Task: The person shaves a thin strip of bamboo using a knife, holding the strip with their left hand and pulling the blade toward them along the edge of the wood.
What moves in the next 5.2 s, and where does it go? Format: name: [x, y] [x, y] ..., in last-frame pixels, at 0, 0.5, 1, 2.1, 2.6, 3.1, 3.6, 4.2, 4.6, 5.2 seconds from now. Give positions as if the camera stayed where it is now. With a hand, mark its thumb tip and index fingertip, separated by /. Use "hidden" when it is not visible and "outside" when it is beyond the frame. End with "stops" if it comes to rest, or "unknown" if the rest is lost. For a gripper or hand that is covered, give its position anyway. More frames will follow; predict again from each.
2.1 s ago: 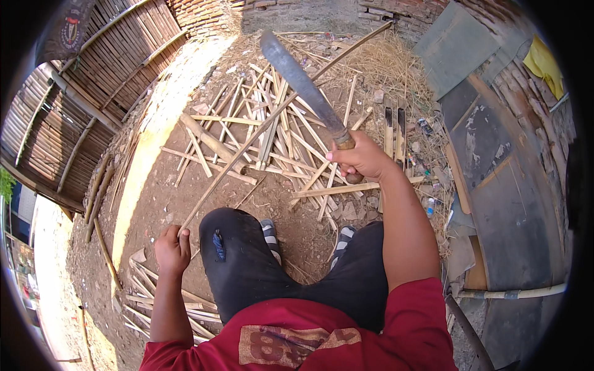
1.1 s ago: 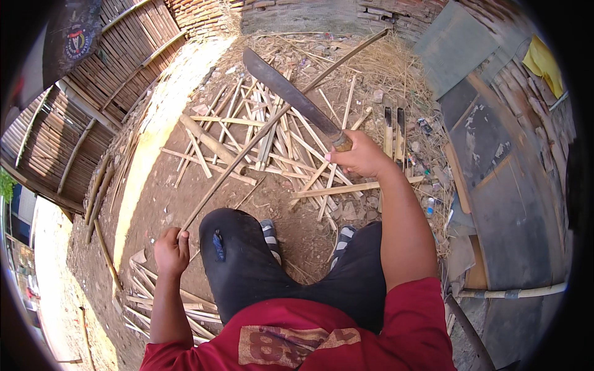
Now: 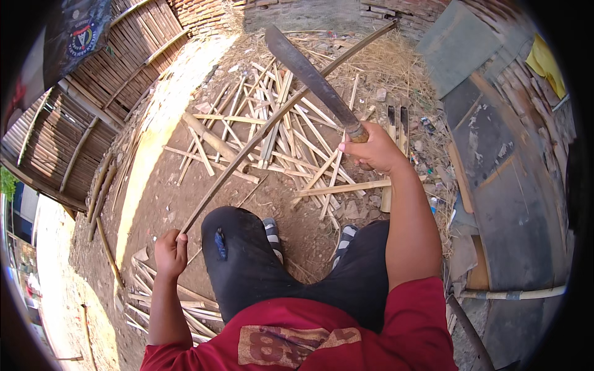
machete with wooden handle: [319, 88] [291, 104] [272, 135] [302, 103] [287, 118] [284, 127] [293, 116] [291, 128] [311, 97] [285, 138]
long flat bamboo strip: [277, 116] [272, 119] [271, 126] [267, 149] [267, 138] [274, 143] [274, 149] [271, 149] [271, 151] [249, 152]
left hand: [185, 232]/[178, 243] [185, 232]/[180, 243] [183, 236]/[179, 245] [171, 244]/[164, 244] [167, 246]/[161, 247] [176, 249]/[170, 252] [179, 257]/[172, 267] [173, 260]/[168, 269] [171, 228]/[160, 233] [172, 157]/[148, 150]
right hand: [337, 149]/[343, 137] [325, 157]/[332, 145] [323, 153]/[331, 135] [330, 145]/[344, 130] [330, 150]/[335, 130] [327, 155]/[333, 140] [335, 150]/[343, 140] [335, 153]/[340, 141] [348, 134]/[358, 121] [334, 168]/[336, 148]

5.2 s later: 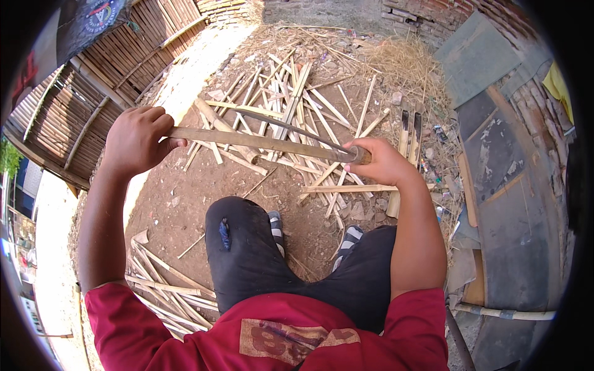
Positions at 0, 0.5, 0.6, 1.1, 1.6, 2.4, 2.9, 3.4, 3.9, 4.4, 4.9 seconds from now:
machete with wooden handle: [302, 132] [336, 86] [351, 71] [441, 74] [374, 61] [258, 188] [285, 153] [308, 119] [300, 128] [276, 160] [270, 183]
long flat bamboo strip: [265, 143] [303, 90] [320, 85] [393, 75] [289, 54] [272, 158] [276, 161] [268, 168] [271, 176] [275, 173] [282, 175]
left hand: [184, 141]/[160, 131] [195, 112]/[180, 83] [259, 146]/[241, 113] [383, 178]/[373, 167] [244, 135]/[237, 146] [211, 257]/[207, 268] [207, 244]/[200, 258] [206, 242]/[197, 258] [210, 249]/[202, 263] [213, 250]/[207, 264] [215, 253]/[203, 263]
right hand: [349, 168]/[352, 148] [347, 143]/[352, 132] [349, 134]/[354, 127] [389, 108]/[391, 109] [379, 125]/[391, 123] [305, 194]/[304, 176] [324, 175]/[329, 160] [335, 163]/[341, 143] [326, 170]/[335, 148] [320, 186]/[322, 165] [314, 198]/[315, 175]

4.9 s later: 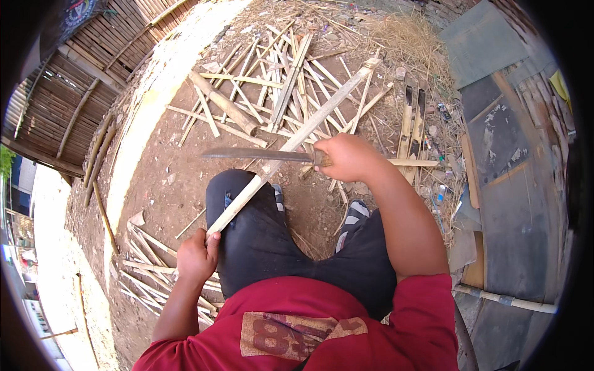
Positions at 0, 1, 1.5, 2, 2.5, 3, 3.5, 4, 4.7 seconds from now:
machete with wooden handle: [277, 155] [281, 164] [286, 160] [337, 102] [362, 96] [355, 93] [350, 81] [341, 86] [340, 96]
long flat bamboo strip: [290, 146] [295, 142] [294, 144] [288, 150] [280, 161] [273, 161] [263, 159] [257, 157] [261, 165]
left hand: [217, 233]/[204, 244] [219, 233]/[206, 239] [219, 233]/[206, 240] [199, 239]/[186, 245] [198, 245]/[184, 251] [192, 246]/[181, 252] [189, 252]/[179, 258] [187, 255]/[176, 262] [185, 257]/[174, 262]
right hand: [325, 171]/[325, 146] [337, 164]/[339, 151] [345, 160]/[342, 141] [380, 131]/[383, 115] [391, 130]/[394, 119] [390, 128]/[390, 118] [391, 121]/[394, 112] [380, 125]/[384, 111] [378, 131]/[380, 117]

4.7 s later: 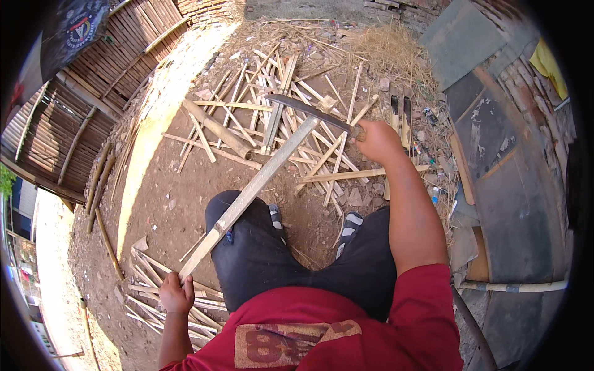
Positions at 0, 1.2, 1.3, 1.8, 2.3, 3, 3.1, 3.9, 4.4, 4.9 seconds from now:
machete with wooden handle: [319, 114] [325, 113] [319, 106] [293, 131] [310, 119] [323, 108] [321, 106] [317, 101] [326, 100] [281, 158]
right hand: [358, 143]/[359, 129] [357, 133]/[356, 121] [361, 137]/[361, 124] [348, 143]/[348, 136] [352, 146]/[352, 131] [358, 135]/[368, 126] [356, 134]/[367, 127] [358, 137]/[364, 128] [368, 133]/[372, 123] [338, 149]/[341, 141]

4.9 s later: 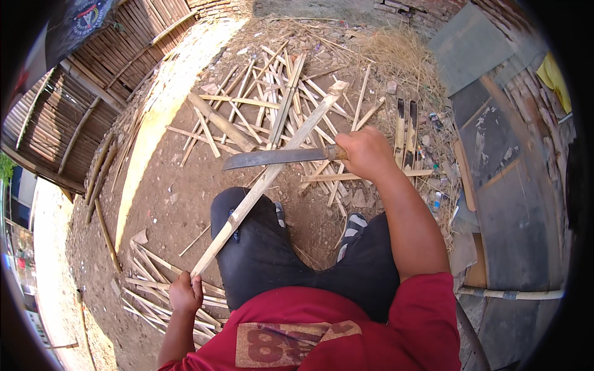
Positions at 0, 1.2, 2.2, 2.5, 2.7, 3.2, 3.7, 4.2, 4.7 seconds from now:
machete with wooden handle: [292, 156] [416, 120] [302, 141] [339, 112] [338, 103] [337, 103] [314, 107] [329, 84] [294, 131]
long flat bamboo strip: [264, 182] [254, 186] [263, 182] [264, 187] [264, 180] [263, 179] [264, 179] [210, 155] [182, 152]
left hand: [198, 275]/[189, 282] [191, 284]/[182, 290] [195, 277]/[184, 282] [193, 274]/[182, 281] [194, 275]/[183, 281] [193, 275]/[184, 281] [193, 273]/[184, 276] [129, 219]/[104, 207] [134, 137]/[142, 131]
right hand: [350, 150]/[354, 142] [412, 144]/[418, 140] [356, 148]/[356, 141] [381, 141]/[381, 133] [377, 139]/[379, 129] [373, 137]/[373, 127] [342, 146]/[349, 136] [303, 103]/[303, 105] [277, 142]/[274, 146]

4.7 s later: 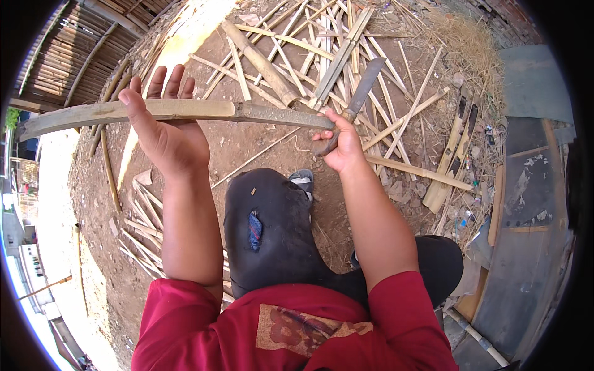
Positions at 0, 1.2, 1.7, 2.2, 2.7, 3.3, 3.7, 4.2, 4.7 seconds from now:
machete with wooden handle: [356, 102] [322, 142] [311, 163] [290, 136] [278, 105] [265, 124] [265, 104] [272, 115] [273, 135]
long flat bamboo strip: [200, 109] [256, 83] [247, 91] [202, 82] [203, 81] [187, 89] [184, 94] stops
left hand: [117, 99]/[138, 79] [221, 32]/[241, 56] [200, 41]/[219, 59] [142, 48]/[160, 54] [157, 48]/[172, 53] [135, 69]/[153, 67] [133, 76]/[149, 76] [138, 71]/[140, 78] [135, 76]/[154, 78]
right hand: [331, 110]/[325, 112] [324, 168]/[335, 168] [313, 184]/[324, 185] [296, 156]/[304, 162] [277, 139]/[287, 140] [273, 144]/[285, 145] [268, 131]/[276, 136] [274, 140]/[283, 145] [282, 163]/[286, 157]

